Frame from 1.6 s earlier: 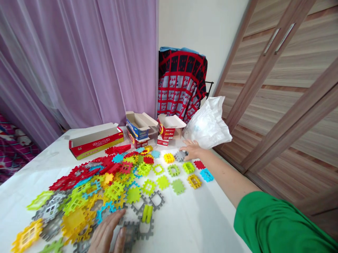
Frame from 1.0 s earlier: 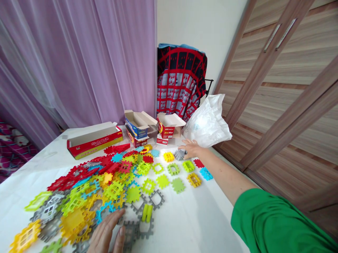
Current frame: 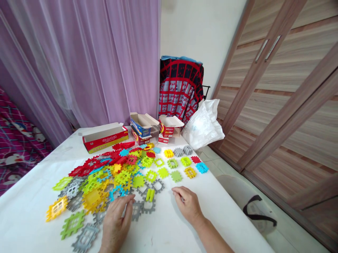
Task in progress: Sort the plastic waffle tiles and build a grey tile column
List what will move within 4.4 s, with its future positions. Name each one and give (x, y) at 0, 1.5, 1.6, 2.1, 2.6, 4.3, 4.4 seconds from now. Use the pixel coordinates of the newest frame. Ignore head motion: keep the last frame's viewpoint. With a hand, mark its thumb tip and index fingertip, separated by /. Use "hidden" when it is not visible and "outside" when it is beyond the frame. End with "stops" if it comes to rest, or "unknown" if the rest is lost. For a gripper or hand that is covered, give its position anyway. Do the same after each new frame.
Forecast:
grey waffle tile: (86, 238) (99, 217) (99, 216) (130, 201) (153, 206) (189, 149) (188, 148)
left hand: (131, 202)/(134, 197) (80, 235)/(86, 234) (79, 231)/(84, 230) (121, 211)/(121, 217) (155, 205)/(155, 204) unknown
right hand: (177, 192)/(170, 191) (175, 200)/(170, 198) (175, 200)/(170, 198) (174, 199)/(169, 195) (166, 216)/(159, 199) (189, 149)/(192, 148) (189, 149)/(192, 148)

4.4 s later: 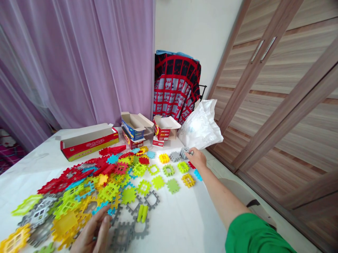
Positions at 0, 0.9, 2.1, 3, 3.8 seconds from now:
grey waffle tile: (122, 236) (122, 236) (122, 236) (122, 236) (116, 233)
left hand: (109, 223)/(109, 210) (108, 223)/(107, 210) (110, 221)/(107, 209) (105, 216)/(106, 207) (119, 240)/(120, 232)
right hand: (186, 153)/(189, 153) (186, 154)/(189, 154) (186, 155)/(189, 152) (172, 203)/(169, 205) (170, 206)/(167, 207)

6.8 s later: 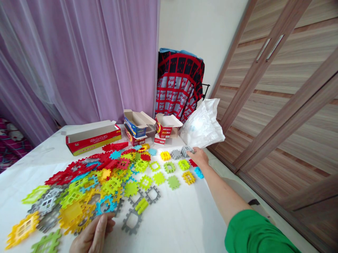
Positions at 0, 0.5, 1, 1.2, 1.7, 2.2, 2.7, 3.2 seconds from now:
grey waffle tile: (187, 150) (185, 150) (185, 151) (185, 151) (184, 152) (190, 174) (173, 193) (165, 205)
right hand: (187, 151)/(192, 149) (185, 156)/(183, 155) (176, 156)/(179, 154) (176, 157)/(179, 153) (182, 151)/(185, 150) (193, 177)/(190, 178) (179, 205)/(177, 197) (169, 216)/(169, 206)

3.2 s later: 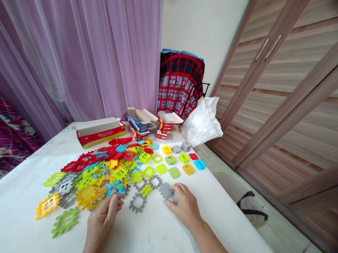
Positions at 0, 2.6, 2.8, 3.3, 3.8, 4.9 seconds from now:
grey waffle tile: (166, 190) (187, 146) stops
left hand: (118, 198)/(122, 199) (117, 199)/(121, 200) (118, 198)/(121, 200) (121, 203)/(125, 209) (122, 211)/(125, 216) (122, 208)/(125, 209)
right hand: (170, 200)/(170, 191) (179, 158)/(178, 157) (169, 185)/(167, 187) (164, 198)/(162, 201) (165, 199)/(162, 202) (177, 151)/(180, 146)

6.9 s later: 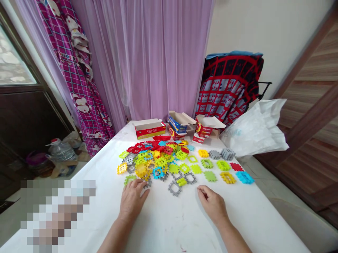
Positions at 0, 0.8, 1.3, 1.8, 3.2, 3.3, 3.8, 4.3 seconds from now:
grey waffle tile with window grid: (145, 183) (161, 183) (184, 182) (183, 185) (187, 188) (187, 187) (236, 164) (232, 150)
left hand: (147, 189)/(147, 184) (158, 174)/(158, 181) (182, 181)/(176, 181) (181, 183)/(179, 182) (184, 185)/(181, 190) (184, 184)/(182, 190) (173, 176)/(176, 181) (174, 178)/(178, 183)
right hand: (200, 191)/(197, 191) (200, 191)/(196, 191) (191, 190)/(189, 181) (190, 193)/(188, 179) (191, 198)/(190, 183) (191, 198)/(191, 184) (228, 164)/(234, 161) (230, 152)/(236, 151)

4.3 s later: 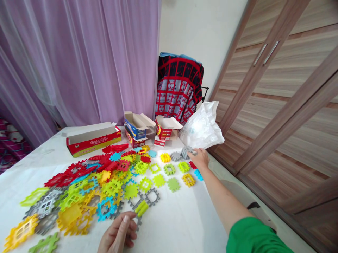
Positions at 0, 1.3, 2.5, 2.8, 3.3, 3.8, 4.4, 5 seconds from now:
left hand: (128, 217)/(136, 216) (130, 218)/(137, 217) (130, 218)/(137, 218) (131, 217)/(138, 218) (131, 218)/(138, 218) (131, 217)/(138, 218) (128, 217)/(136, 219) (109, 217)/(113, 212)
right hand: (189, 152)/(192, 150) (189, 151)/(192, 149) (191, 151)/(195, 150) (188, 151)/(192, 150) (188, 152)/(191, 150) (188, 153)/(192, 150) (171, 184)/(168, 181) (160, 209)/(155, 207)

